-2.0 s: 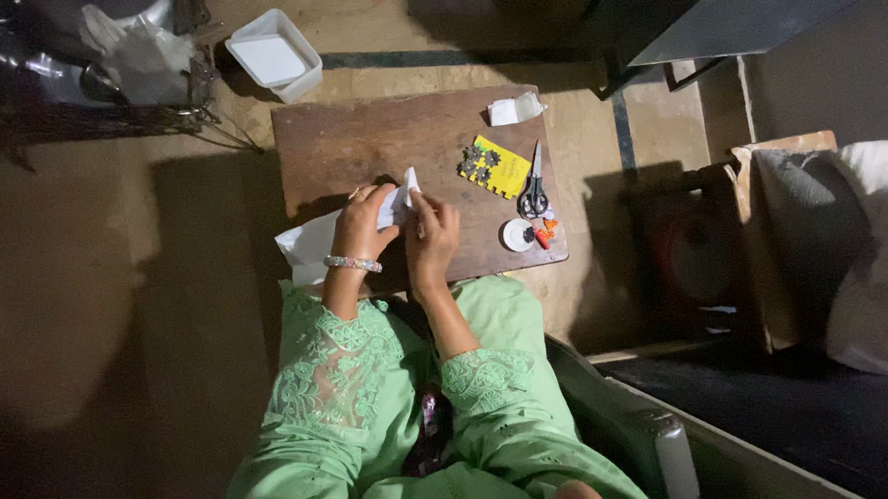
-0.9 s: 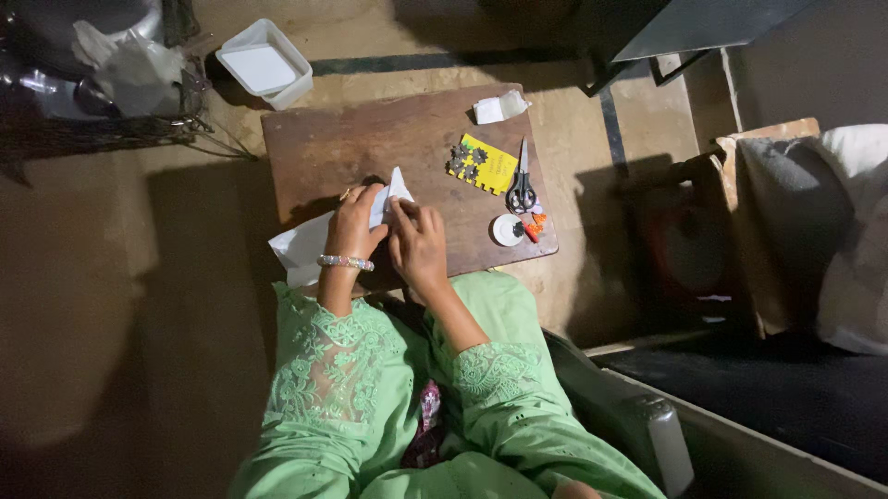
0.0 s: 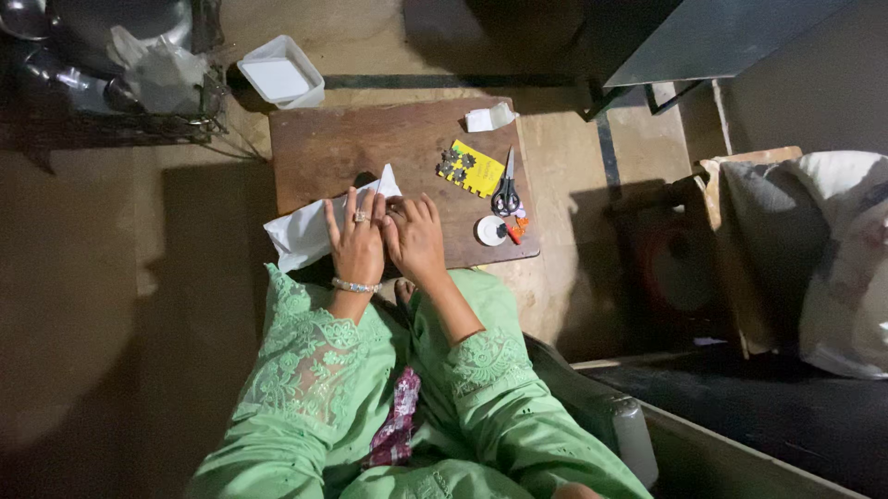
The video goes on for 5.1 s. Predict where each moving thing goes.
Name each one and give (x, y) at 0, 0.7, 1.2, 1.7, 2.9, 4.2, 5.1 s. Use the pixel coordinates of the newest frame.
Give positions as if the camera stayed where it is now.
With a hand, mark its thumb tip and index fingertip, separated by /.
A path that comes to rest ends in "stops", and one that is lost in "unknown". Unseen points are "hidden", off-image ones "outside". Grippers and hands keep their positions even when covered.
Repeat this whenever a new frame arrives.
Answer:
white paper wrapping: (327, 225) (336, 219) (340, 203) (343, 201) (354, 193) (363, 193) (365, 190)
left hand: (381, 221)/(379, 192) (381, 226)/(382, 206) (400, 222)/(387, 217) (398, 226)/(385, 218) (428, 256)/(421, 237) (422, 267)/(425, 244) (400, 275)/(405, 260)
right hand: (387, 222)/(385, 211) (399, 177)/(395, 165) (411, 195)/(410, 189) (421, 206)/(413, 189) (424, 212)/(417, 208) (456, 206)/(458, 204) (499, 202)/(519, 198)

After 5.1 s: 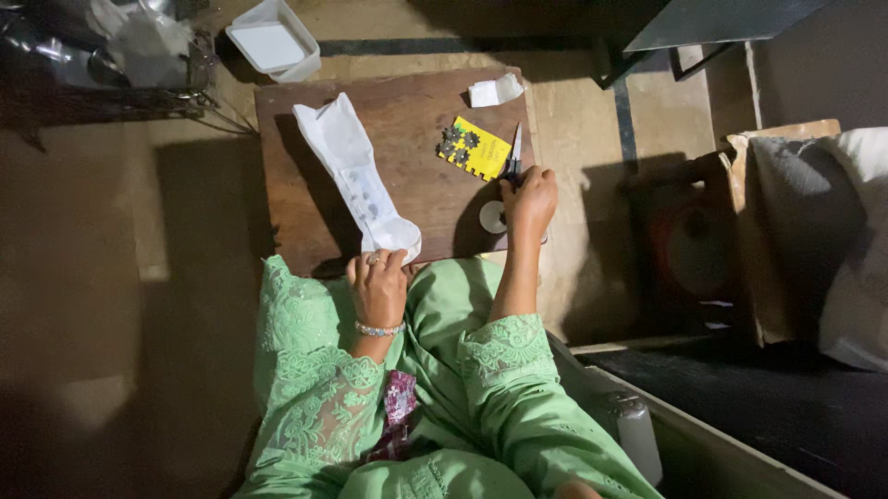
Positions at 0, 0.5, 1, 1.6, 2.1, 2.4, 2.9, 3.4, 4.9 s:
left hand: (398, 267)/(402, 251) (397, 265)/(400, 249) (380, 242)/(383, 232) (397, 259)/(402, 247) (409, 267)/(407, 241) (392, 224)/(386, 200) (365, 221)/(355, 199) (394, 254)/(372, 219) (381, 224)/(375, 220)
right hand: (503, 183)/(524, 179) (487, 182)/(485, 175) (397, 200)/(381, 191) (413, 209)/(424, 215) (413, 223)/(423, 221) (414, 219)/(423, 215) (415, 207)/(419, 204) (411, 207)/(417, 204) (385, 193)/(384, 184)

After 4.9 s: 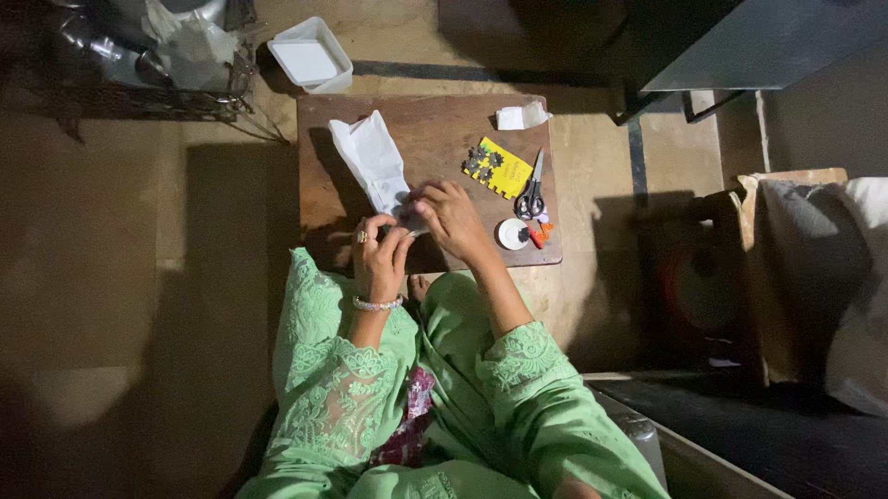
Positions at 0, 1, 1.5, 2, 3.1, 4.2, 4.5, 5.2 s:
left hand: (410, 233)/(404, 230) (398, 213)/(391, 218) (401, 213)/(389, 213) (400, 215)/(390, 211) (402, 207)/(368, 185) (401, 209)/(368, 185) (401, 210)/(367, 185) (418, 243)/(413, 239)
right hand: (418, 204)/(415, 197) (406, 223)/(409, 213) (412, 220)/(408, 209) (406, 220)/(412, 186) (435, 234)/(443, 227) (436, 224)/(438, 223) (426, 233)/(434, 219) (426, 236)/(431, 222)

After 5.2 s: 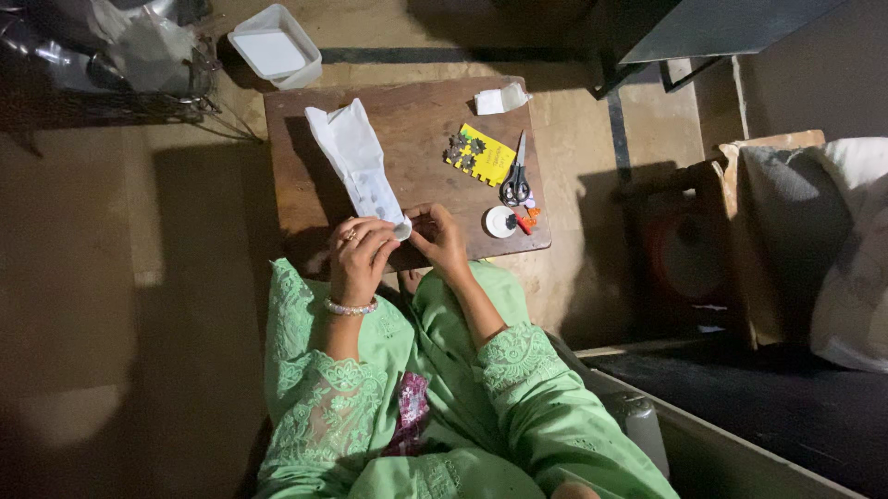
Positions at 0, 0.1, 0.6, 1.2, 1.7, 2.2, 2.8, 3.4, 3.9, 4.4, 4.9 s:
left hand: (397, 240)/(390, 236) (397, 240)/(393, 235) (409, 249)/(403, 245) (421, 260)/(412, 255) (420, 251)/(409, 251) (413, 249)/(405, 245) (408, 240)/(401, 237) (391, 225)/(387, 223) (391, 223)/(385, 221) (389, 227)/(380, 213) (378, 245)/(354, 242)
right hand: (406, 230)/(409, 215) (407, 231)/(411, 218) (418, 235)/(425, 218) (419, 232)/(423, 223) (424, 235)/(424, 224) (437, 249)/(414, 229) (425, 249)/(417, 203) (413, 240)/(422, 217) (408, 235)/(417, 213) (400, 226)/(400, 212) (396, 225)/(399, 217)

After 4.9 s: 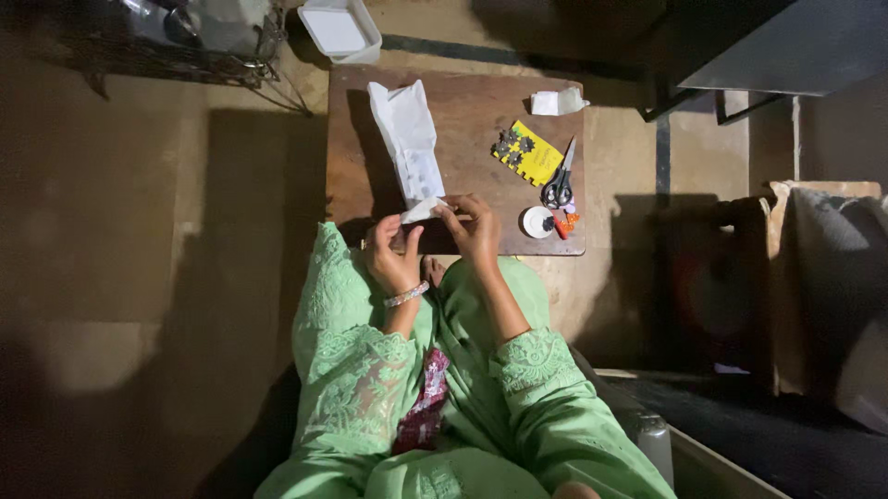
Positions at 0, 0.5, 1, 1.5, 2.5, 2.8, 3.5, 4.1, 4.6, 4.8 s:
white paper wrapping: (412, 150) (409, 150) (408, 150) (408, 149) (400, 154) (399, 153) (396, 154) (394, 167) stops
left hand: (419, 226)/(397, 219) (408, 222)/(400, 220) (410, 227)/(405, 226) (412, 225)/(393, 219) (413, 227)/(405, 228) (410, 227)/(401, 226) (420, 231)/(414, 227) (436, 234)/(429, 225) (431, 237)/(435, 221) (433, 236)/(436, 216)
right hand: (440, 208)/(444, 201) (437, 207)/(440, 200) (437, 208)/(442, 199) (439, 207)/(442, 198) (439, 206)/(443, 196) (438, 207)/(445, 203) (448, 227)/(449, 195) (467, 239)/(462, 227) (456, 233)/(451, 222) (455, 233)/(449, 217)

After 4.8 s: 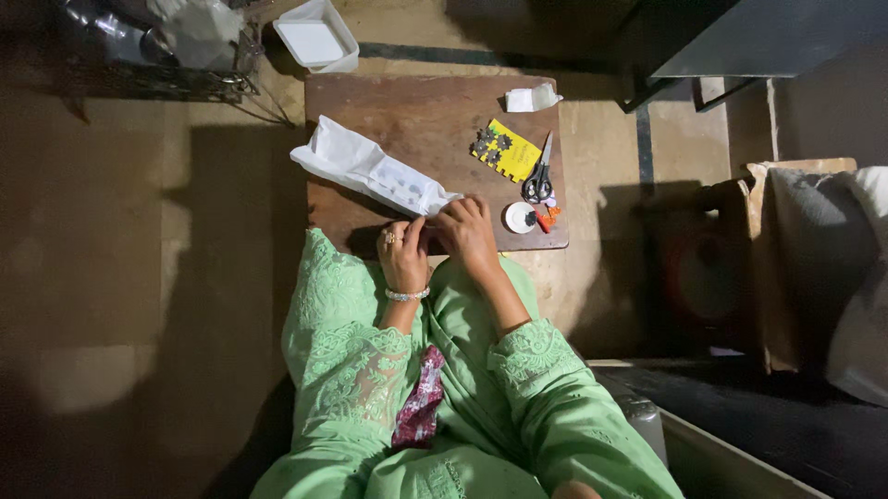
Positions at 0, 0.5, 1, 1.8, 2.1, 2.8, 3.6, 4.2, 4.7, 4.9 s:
left hand: (418, 239)/(419, 219) (411, 231)/(416, 222) (406, 234)/(409, 225) (404, 239)/(408, 229) (409, 246)/(410, 234) (409, 243)/(406, 237) (417, 243)/(413, 235) (406, 238)/(407, 232) (411, 228)/(406, 223) (410, 229)/(405, 224)
right hand: (439, 234)/(432, 219) (454, 234)/(465, 200) (450, 226)/(454, 209) (444, 231)/(441, 215) (453, 228)/(442, 197) (445, 227)/(445, 211) (447, 225)/(433, 205) (443, 230)/(440, 218) (443, 226)/(441, 203) (441, 221)/(439, 214)

